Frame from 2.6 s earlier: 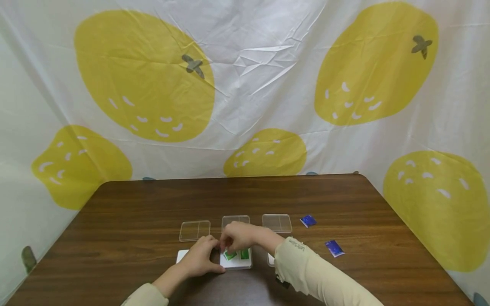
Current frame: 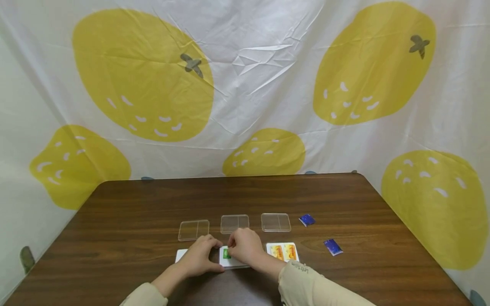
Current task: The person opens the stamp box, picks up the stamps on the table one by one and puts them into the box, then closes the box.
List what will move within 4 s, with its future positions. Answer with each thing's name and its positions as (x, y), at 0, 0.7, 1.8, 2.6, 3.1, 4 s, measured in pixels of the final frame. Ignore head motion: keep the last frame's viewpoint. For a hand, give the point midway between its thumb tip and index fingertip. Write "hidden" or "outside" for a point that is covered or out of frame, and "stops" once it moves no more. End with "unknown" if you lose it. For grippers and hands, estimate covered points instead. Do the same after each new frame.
left hand: (228, 252) (206, 249) (188, 256) stops
right hand: (235, 243) (269, 223) (327, 237) (330, 241) (329, 241) (329, 234)

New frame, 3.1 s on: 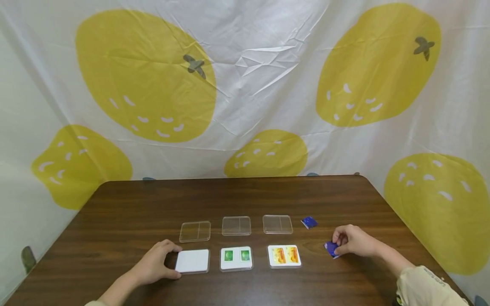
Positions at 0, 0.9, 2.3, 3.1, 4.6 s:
blue stamp: (332, 249) (331, 247) (251, 237) (201, 257) (199, 260)
right hand: (331, 243) (331, 236) (260, 227) (214, 245) (211, 245)

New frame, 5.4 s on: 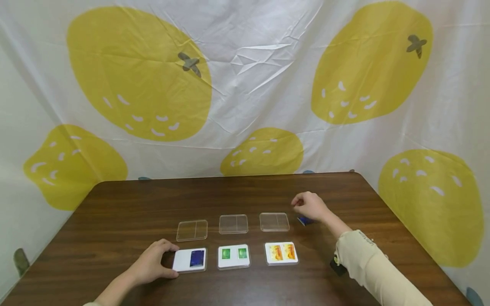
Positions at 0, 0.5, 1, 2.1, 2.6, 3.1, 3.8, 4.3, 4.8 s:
blue stamp: (305, 220) (304, 218) (306, 218) (299, 215) (264, 224) (220, 239) (182, 259) stops
right hand: (292, 204) (304, 212) (306, 214) (302, 206) (267, 214) (225, 227) (189, 245) (188, 245) (189, 241)

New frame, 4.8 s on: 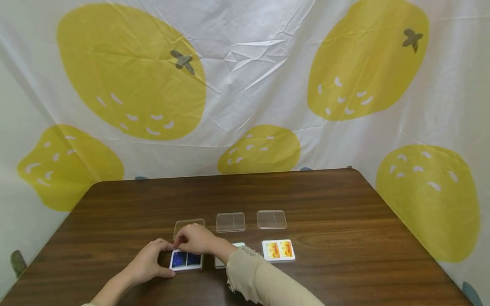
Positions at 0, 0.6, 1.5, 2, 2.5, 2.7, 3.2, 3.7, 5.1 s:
clear plastic lid: (189, 224) (189, 230) (188, 237) (184, 258) (184, 260) (184, 259) (184, 257) (183, 258) (177, 259)
left hand: (184, 255) (184, 255) (184, 255) (182, 256) (183, 256) (183, 256) (183, 255) (184, 255) (220, 247)
right hand: (186, 240) (202, 221) (206, 232) (202, 251) (201, 252) (202, 251) (202, 251) (203, 252) (239, 214)

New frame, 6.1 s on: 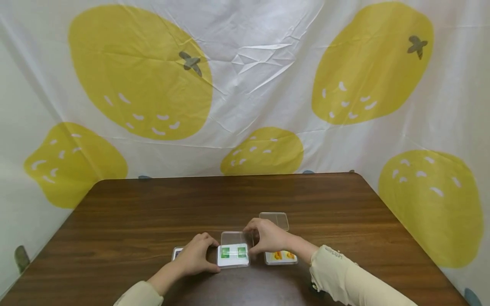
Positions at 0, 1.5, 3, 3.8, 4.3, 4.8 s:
clear plastic lid: (237, 242) (232, 255) (223, 250) stops
clear plastic lid: (275, 220) (275, 220) (274, 221) (280, 229) (281, 247) hidden
left hand: (225, 252) (224, 252) (267, 247) stops
right hand: (248, 237) (244, 250) (284, 217) (291, 226) (293, 241) unknown

